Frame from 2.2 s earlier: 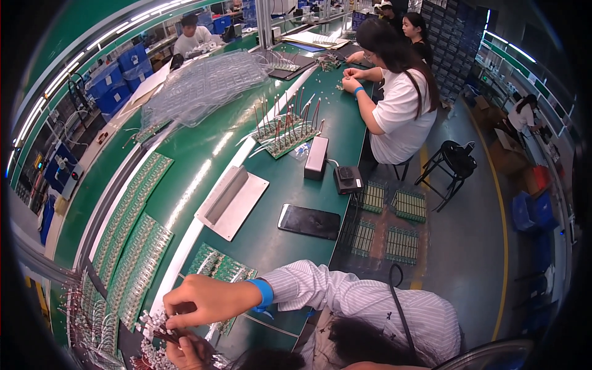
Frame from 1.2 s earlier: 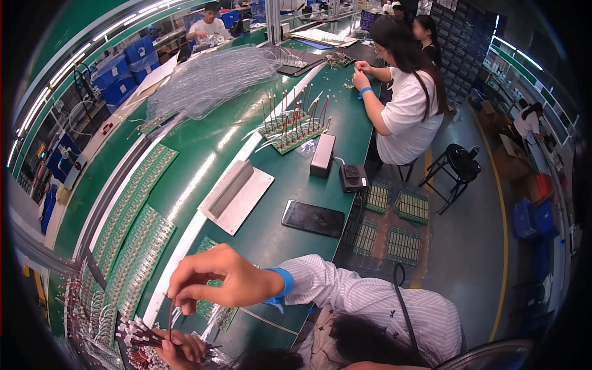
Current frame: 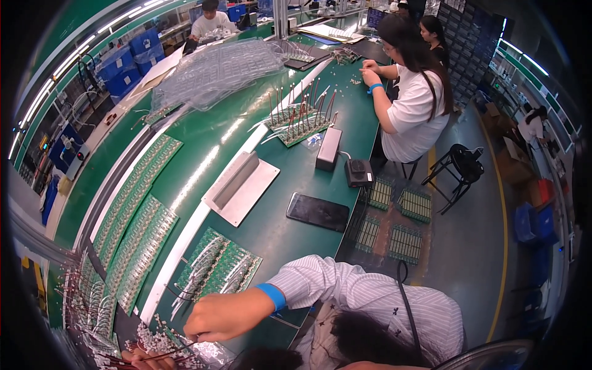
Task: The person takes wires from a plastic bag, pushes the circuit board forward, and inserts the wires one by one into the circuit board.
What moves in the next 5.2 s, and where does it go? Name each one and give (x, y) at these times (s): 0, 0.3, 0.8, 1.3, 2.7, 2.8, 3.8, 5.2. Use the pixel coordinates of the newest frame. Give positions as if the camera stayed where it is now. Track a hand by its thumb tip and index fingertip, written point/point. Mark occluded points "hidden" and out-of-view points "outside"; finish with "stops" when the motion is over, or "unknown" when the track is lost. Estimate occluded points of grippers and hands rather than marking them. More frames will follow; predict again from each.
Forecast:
bundle of red and black wires with white connectors: (134, 358) (126, 356) (140, 346) (144, 352) (139, 353) (138, 352) (131, 352) (183, 321)
red and black wire with white connectors: (166, 354) (163, 328) (178, 305) (193, 322) (198, 258) (198, 257) (192, 265) (185, 268)
left hand: (130, 344)/(138, 335) (130, 336)/(135, 326) (150, 340)/(153, 335) (147, 343)/(161, 342) (138, 342)/(136, 325) (138, 342)/(136, 325) (128, 343)/(130, 332) (185, 318)/(196, 322)
right hand: (202, 339)/(200, 335) (193, 313)/(191, 309) (196, 278)/(189, 275) (221, 293)/(217, 290) (210, 274)/(210, 271) (210, 274)/(210, 271) (210, 278)/(209, 278) (188, 310)/(197, 297)

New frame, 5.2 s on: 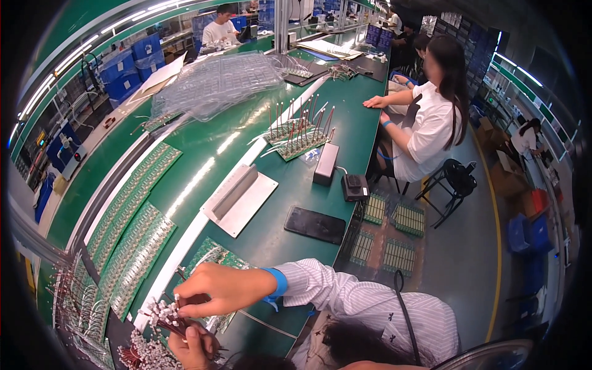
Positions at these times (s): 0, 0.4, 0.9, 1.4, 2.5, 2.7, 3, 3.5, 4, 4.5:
bundle of red and black wires with white connectors: (180, 328) (177, 330) (171, 344) (134, 358) hidden hidden hidden hidden hidden outside
red and black wire with white connectors: hidden (176, 314) (190, 317) (172, 352) (178, 354) (177, 352) (177, 352) (164, 341) (165, 351) (161, 357)
left hand: (183, 325)/(193, 330) (180, 322)/(189, 323) (183, 334)/(195, 335) (139, 349)/(147, 343) (117, 329)/(126, 323) (115, 326)/(125, 320) (114, 324)/(123, 317) (116, 332)/(123, 323) (119, 345)/(123, 333) outside/(129, 369)
right hand: (189, 316)/(198, 304) (184, 307)/(183, 301) (199, 294)/(193, 297) (209, 337)/(200, 335) (206, 344)/(199, 343) (205, 348)/(201, 345) (202, 348)/(197, 343) (186, 324)/(185, 325) (190, 329)/(188, 331) (193, 337)/(192, 332)

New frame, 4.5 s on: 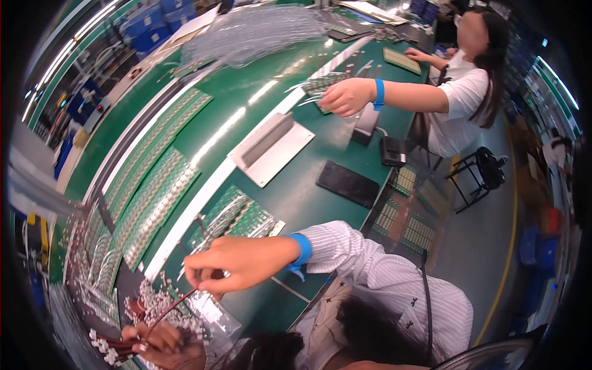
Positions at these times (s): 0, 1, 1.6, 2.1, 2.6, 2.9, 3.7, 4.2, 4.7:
bundle of red and black wires with white connectors: (128, 348) (153, 306) (144, 316) (147, 306) (147, 314) (140, 318) (130, 307) (136, 307) (136, 306)
red and black wire with white connectors: (168, 313) (185, 242) (187, 281) (216, 219) (226, 202) (221, 208) (206, 219) (207, 222) (213, 219)
left hand: (130, 341)/(132, 326) (169, 295)/(161, 279) (146, 295)/(148, 292) (147, 288)/(146, 275) (144, 294)/(145, 282) (140, 300)/(142, 286) (122, 279)/(126, 270) (131, 286)/(133, 274) (135, 292)/(136, 277)
right hand: (207, 292)/(207, 286) (211, 213)/(214, 212) (218, 259)/(217, 256) (226, 241)/(223, 237) (235, 225)/(234, 219) (232, 226)/(230, 221) (227, 232)/(223, 224) (228, 235)/(219, 228) (234, 228)/(229, 221)

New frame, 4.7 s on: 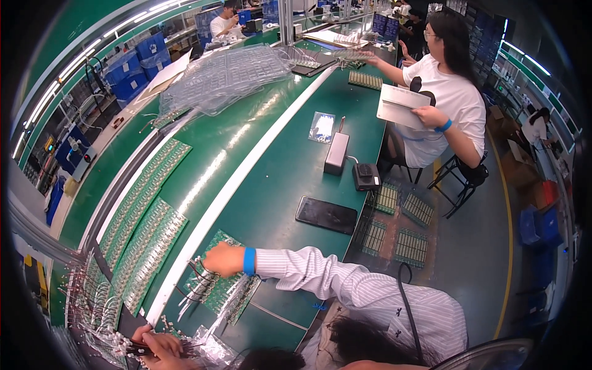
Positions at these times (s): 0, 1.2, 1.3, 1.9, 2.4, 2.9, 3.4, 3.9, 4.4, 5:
bundle of red and black wires with white connectors: (141, 350) (209, 334) (211, 336) (212, 331) (207, 339) (199, 345) (189, 354) (195, 344) (174, 344) (164, 353)
red and black wire with white connectors: hidden hidden hidden (213, 328) (217, 330) (224, 321) (266, 292) (217, 295) (196, 304) (189, 322)
left hand: (138, 337)/(136, 323) (223, 331)/(214, 323) (226, 332)/(220, 326) (229, 332)/(233, 330) (224, 338)/(232, 334) (211, 348)/(219, 344) (210, 348)/(206, 340) (224, 337)/(210, 320) (177, 329)/(176, 312) (165, 333)/(164, 327)
right hand: (223, 271)/(216, 266) (222, 329)/(195, 303) (223, 330)/(199, 307) (235, 326)/(223, 321) (238, 321)/(232, 316) (253, 299)/(260, 284) (293, 238)/(304, 223) (229, 277)/(216, 259) (224, 267)/(215, 261) (217, 290)/(210, 289)

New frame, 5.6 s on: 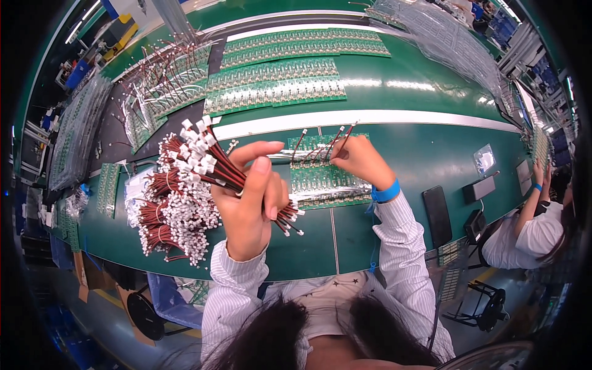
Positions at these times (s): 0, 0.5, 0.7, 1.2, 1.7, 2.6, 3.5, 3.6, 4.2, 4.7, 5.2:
bundle of red and black wires with white connectors: (236, 181) (229, 182) (226, 180) (230, 177) (233, 173) (326, 187) (312, 196) (284, 185) (243, 176) (225, 173) (263, 182)
red and black wire with white connectors: (346, 140) (352, 138) (351, 137) (349, 136) (344, 136) (360, 139) stops
red and black wire with white connectors: hidden hidden hidden hidden hidden (351, 183) (404, 205) (364, 226) (364, 167) (367, 133) (362, 134)
red and black wire with white connectors: hidden hidden hidden hidden hidden hidden (331, 121) (281, 109) (204, 110) (185, 112) (260, 125)
left hand: (260, 161)/(274, 145) (246, 161)/(261, 146) (246, 159)/(259, 145) (247, 158)/(262, 143) (254, 155)/(269, 145) (341, 195)/(343, 199) (325, 200)/(331, 205) (297, 183)/(310, 191) (225, 156)/(254, 159) (206, 153)/(233, 160) unknown
right hand: (337, 160)/(336, 157) (348, 159)/(348, 156) (347, 159)/(348, 156) (348, 161)/(349, 158) (343, 163)/(345, 160) (377, 177)/(373, 175) (479, 199)/(453, 197) (438, 193)/(425, 190) (363, 176)/(364, 169) (355, 154)/(357, 151) (352, 155)/(354, 153)

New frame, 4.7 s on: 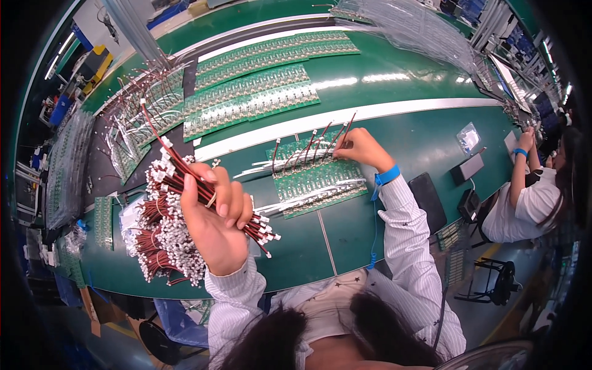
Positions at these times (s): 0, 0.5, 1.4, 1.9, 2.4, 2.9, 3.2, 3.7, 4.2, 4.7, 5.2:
bundle of red and black wires with white connectors: (205, 192) (242, 196) (303, 202) (273, 184) (266, 180) (220, 186) (227, 185) (222, 186) (216, 193) (222, 187) (279, 197)
red and black wire with white connectors: (162, 141) (234, 143) (344, 154) (330, 175) (339, 175) (276, 183) (277, 191) (370, 135) (352, 137) (345, 144) (354, 145)
right hand: (337, 155)/(338, 152) (334, 157)/(336, 154) (343, 149)/(332, 139) (392, 154)/(367, 156) (404, 162)/(393, 151) (333, 190)/(326, 187) (315, 209)/(315, 203) (353, 149)/(352, 147) (345, 155)/(346, 153) (341, 157)/(342, 154) (349, 174)/(348, 168)

